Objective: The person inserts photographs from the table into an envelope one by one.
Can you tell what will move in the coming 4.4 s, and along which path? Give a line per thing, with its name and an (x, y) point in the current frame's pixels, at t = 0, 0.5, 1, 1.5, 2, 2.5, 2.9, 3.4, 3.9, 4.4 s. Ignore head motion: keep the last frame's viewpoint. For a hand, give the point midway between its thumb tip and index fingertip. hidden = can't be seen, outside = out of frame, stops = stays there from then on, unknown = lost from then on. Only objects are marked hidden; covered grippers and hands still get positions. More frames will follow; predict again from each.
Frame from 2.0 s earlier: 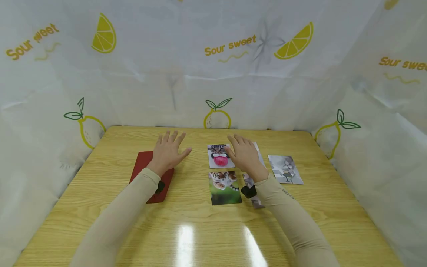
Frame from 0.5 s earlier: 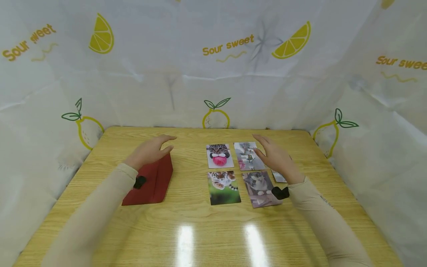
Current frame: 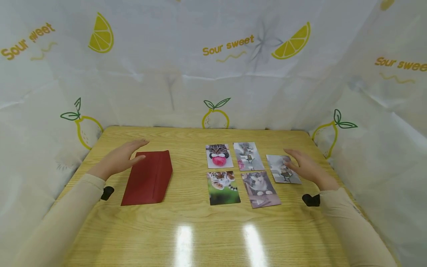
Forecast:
red envelope: (148, 177) (148, 177) (148, 177) (148, 177) (148, 177) (158, 175) (172, 174) (182, 174) stops
left hand: (152, 150) (148, 168) (150, 176) (150, 177) (151, 177) (159, 174) (174, 173) (184, 172) stops
right hand: (289, 157) (291, 169) (290, 173) unknown

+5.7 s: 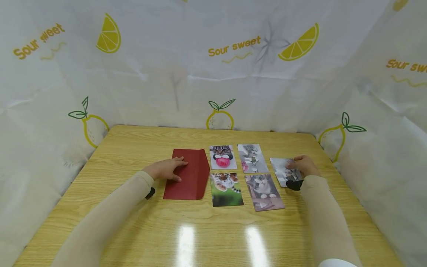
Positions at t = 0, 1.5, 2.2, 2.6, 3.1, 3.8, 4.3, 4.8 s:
pale gray cartoon animal photo: (286, 172) (276, 148) (227, 156) (216, 168) (210, 175) (208, 178) stops
right hand: (296, 164) (294, 135) (246, 146) (232, 157) (226, 163) (222, 166) (220, 165) (218, 164)

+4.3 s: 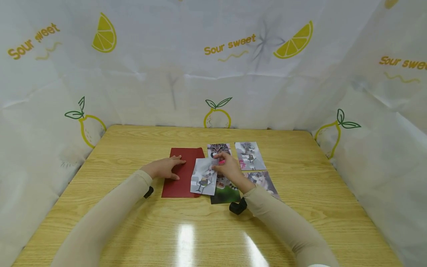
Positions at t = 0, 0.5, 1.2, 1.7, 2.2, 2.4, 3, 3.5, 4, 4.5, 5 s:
right hand: (217, 163) (215, 163) (216, 169) (214, 167) (211, 166) (210, 165) (207, 166) (206, 166) (207, 166) (206, 165) (203, 165)

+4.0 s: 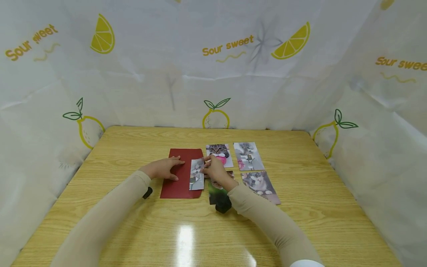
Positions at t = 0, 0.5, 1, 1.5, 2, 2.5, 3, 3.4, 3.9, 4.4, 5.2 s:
right hand: (206, 166) (205, 166) (202, 166) (200, 168) (198, 168) (197, 169) (196, 169) (196, 170) (196, 170) (208, 152) (263, 154)

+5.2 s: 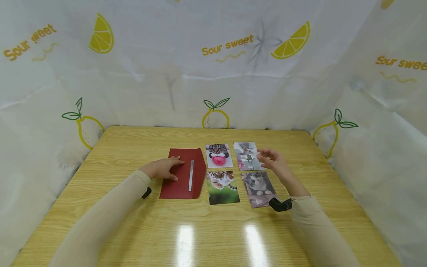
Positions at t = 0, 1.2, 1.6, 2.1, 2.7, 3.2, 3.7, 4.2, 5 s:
pinkish gray kitten photo: (260, 189) (260, 189) (260, 189) (261, 187) (261, 173) (245, 163) (226, 162) (212, 163) (207, 167)
right hand: (263, 154) (270, 177) (271, 177) (273, 172) (276, 159) (262, 151) (243, 150) (230, 153) (223, 157)

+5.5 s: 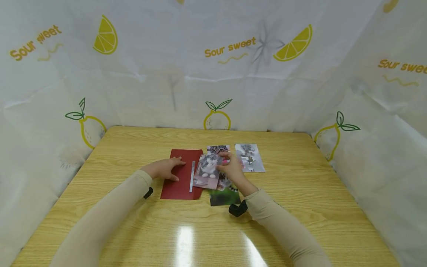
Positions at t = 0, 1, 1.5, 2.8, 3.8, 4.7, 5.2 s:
pinkish gray kitten photo: (207, 171) (202, 177) (201, 177) (200, 177) stops
right hand: (222, 161) (216, 166) (213, 166) (214, 166) (210, 167) (206, 167) (206, 167)

